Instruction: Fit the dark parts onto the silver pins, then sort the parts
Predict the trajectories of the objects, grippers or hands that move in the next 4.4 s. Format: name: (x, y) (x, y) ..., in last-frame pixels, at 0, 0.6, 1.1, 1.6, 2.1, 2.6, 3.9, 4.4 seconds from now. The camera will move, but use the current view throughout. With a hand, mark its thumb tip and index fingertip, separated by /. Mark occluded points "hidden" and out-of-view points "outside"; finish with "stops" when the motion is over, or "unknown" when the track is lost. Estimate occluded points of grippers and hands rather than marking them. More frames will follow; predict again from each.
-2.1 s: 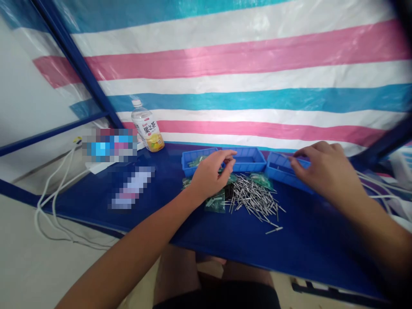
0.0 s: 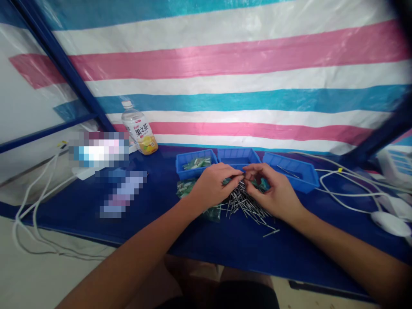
left hand: (241, 177)/(245, 177) (242, 181)/(249, 174) (238, 179)/(238, 169) (239, 177)/(241, 166) (231, 167)/(233, 153) (233, 171)/(238, 155) (245, 183)/(245, 159) (241, 177)/(247, 168)
right hand: (249, 181)/(245, 171) (248, 180)/(247, 179) (246, 181)/(244, 173) (246, 182)/(244, 172) (249, 168)/(241, 165) (244, 185)/(234, 182) (252, 177)/(247, 170) (250, 178)/(247, 169)

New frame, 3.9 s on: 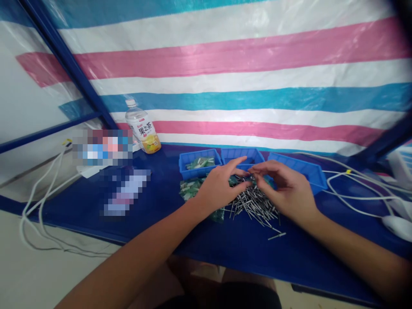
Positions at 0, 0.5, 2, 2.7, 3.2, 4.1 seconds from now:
small green plastic bag: (260, 182) (260, 182) (260, 182) (260, 182) (260, 182) (255, 173)
silver pin: (250, 176) (248, 172) (249, 175) (262, 158) hidden hidden
left hand: (250, 184)/(250, 159) (246, 177)/(252, 168) (246, 179)/(245, 162) (244, 172)/(240, 148) (240, 169)/(239, 150) (255, 185)/(253, 160)
right hand: (257, 178)/(252, 170) (255, 179)/(251, 169) (254, 178)/(253, 171) (266, 169)/(263, 173) (271, 174)/(267, 171) (268, 176)/(260, 172)

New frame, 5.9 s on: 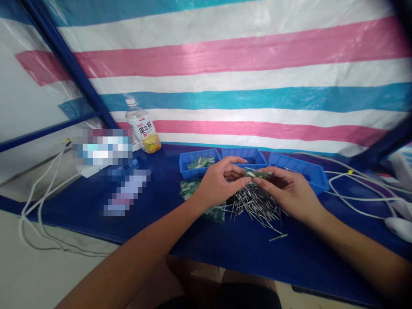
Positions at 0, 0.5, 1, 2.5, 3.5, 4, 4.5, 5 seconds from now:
small green plastic bag: (256, 174) (261, 170) (240, 172) hidden (204, 159) stops
silver pin: hidden hidden hidden hidden (256, 173) (251, 176) (250, 179) (253, 175)
left hand: (253, 182)/(248, 166) (252, 176)/(248, 170) (247, 177)/(246, 172) (208, 162)/(210, 168) (249, 182)/(261, 171) (248, 177)/(253, 177) (249, 181)/(249, 179) (251, 178)/(253, 171)
right hand: (255, 181)/(252, 176) (260, 174)/(267, 172) (255, 180)/(257, 173) (247, 201)/(241, 191) (261, 177)/(265, 170) (257, 182)/(256, 177) (257, 184)/(254, 181) (263, 180)/(257, 176)

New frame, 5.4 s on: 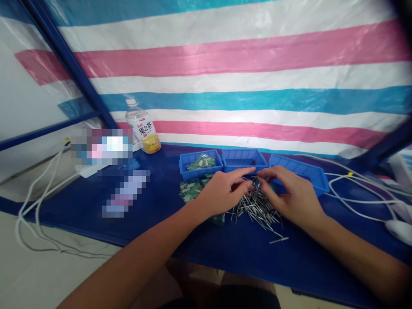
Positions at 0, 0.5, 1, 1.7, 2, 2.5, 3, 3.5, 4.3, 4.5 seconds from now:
silver pin: (254, 179) (253, 179) (251, 180) (252, 180) (266, 162) hidden hidden hidden hidden hidden
silver pin: hidden hidden hidden hidden hidden hidden hidden (258, 200) (254, 176) (252, 176)
left hand: (250, 185)/(257, 170) (252, 183)/(260, 172) (249, 184)/(245, 180) (253, 182)/(249, 177) (244, 169)/(242, 161) (239, 164)/(239, 158) (241, 166)/(241, 159) (243, 168)/(244, 162) (246, 173)/(248, 168) (250, 180)/(254, 172)
right hand: (262, 181)/(257, 180) (258, 185)/(252, 179) (261, 182)/(253, 167) (254, 187)/(250, 189) (271, 171)/(268, 171) (265, 186)/(266, 183) (273, 234)/(270, 242) (260, 202)/(262, 210) (263, 183)/(254, 181) (263, 181)/(256, 178)

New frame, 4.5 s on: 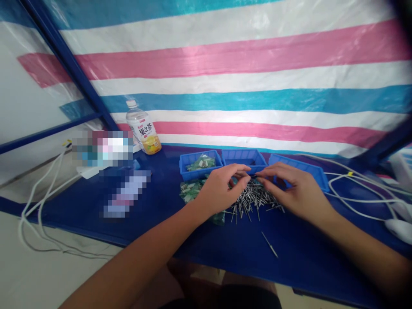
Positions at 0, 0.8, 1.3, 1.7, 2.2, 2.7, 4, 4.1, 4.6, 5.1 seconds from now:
long silver pin: (270, 245) (270, 245) (270, 245) (270, 245) (270, 245) (270, 245) (262, 240) (258, 232) (260, 186) (254, 179)
left hand: (250, 180)/(254, 172) (252, 181)/(251, 170) (253, 186)/(260, 172) (249, 182)/(254, 176) (252, 185)/(245, 178) (249, 182)/(253, 180) (244, 179)/(250, 162) (245, 180)/(251, 163) (253, 191)/(259, 176) (254, 185)/(263, 176)
right hand: (263, 181)/(256, 178) (256, 186)/(256, 183) (261, 182)/(258, 180) (255, 188)/(250, 181) (259, 183)/(254, 179) (257, 185)/(252, 185) (265, 251)/(265, 245) (264, 241)/(265, 239) (265, 192)/(267, 190) (263, 188)/(258, 185)

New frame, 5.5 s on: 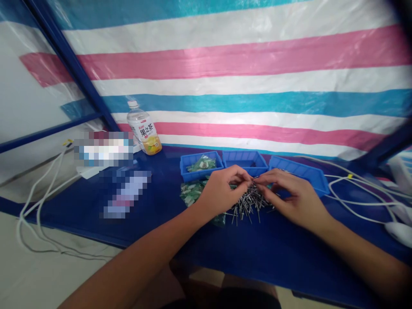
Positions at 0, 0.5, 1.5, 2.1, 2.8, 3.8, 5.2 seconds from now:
left hand: (252, 184)/(251, 183) (250, 188)/(252, 186) (242, 168)/(246, 157) (240, 169)/(246, 157) (241, 171)/(247, 160) (250, 184)/(259, 181) (259, 191)/(255, 171)
right hand: (262, 189)/(255, 184) (267, 184)/(258, 177) (285, 167)/(283, 161) (251, 209)/(244, 196) (252, 199)/(245, 197) (260, 186)/(257, 182) (259, 191)/(256, 185)

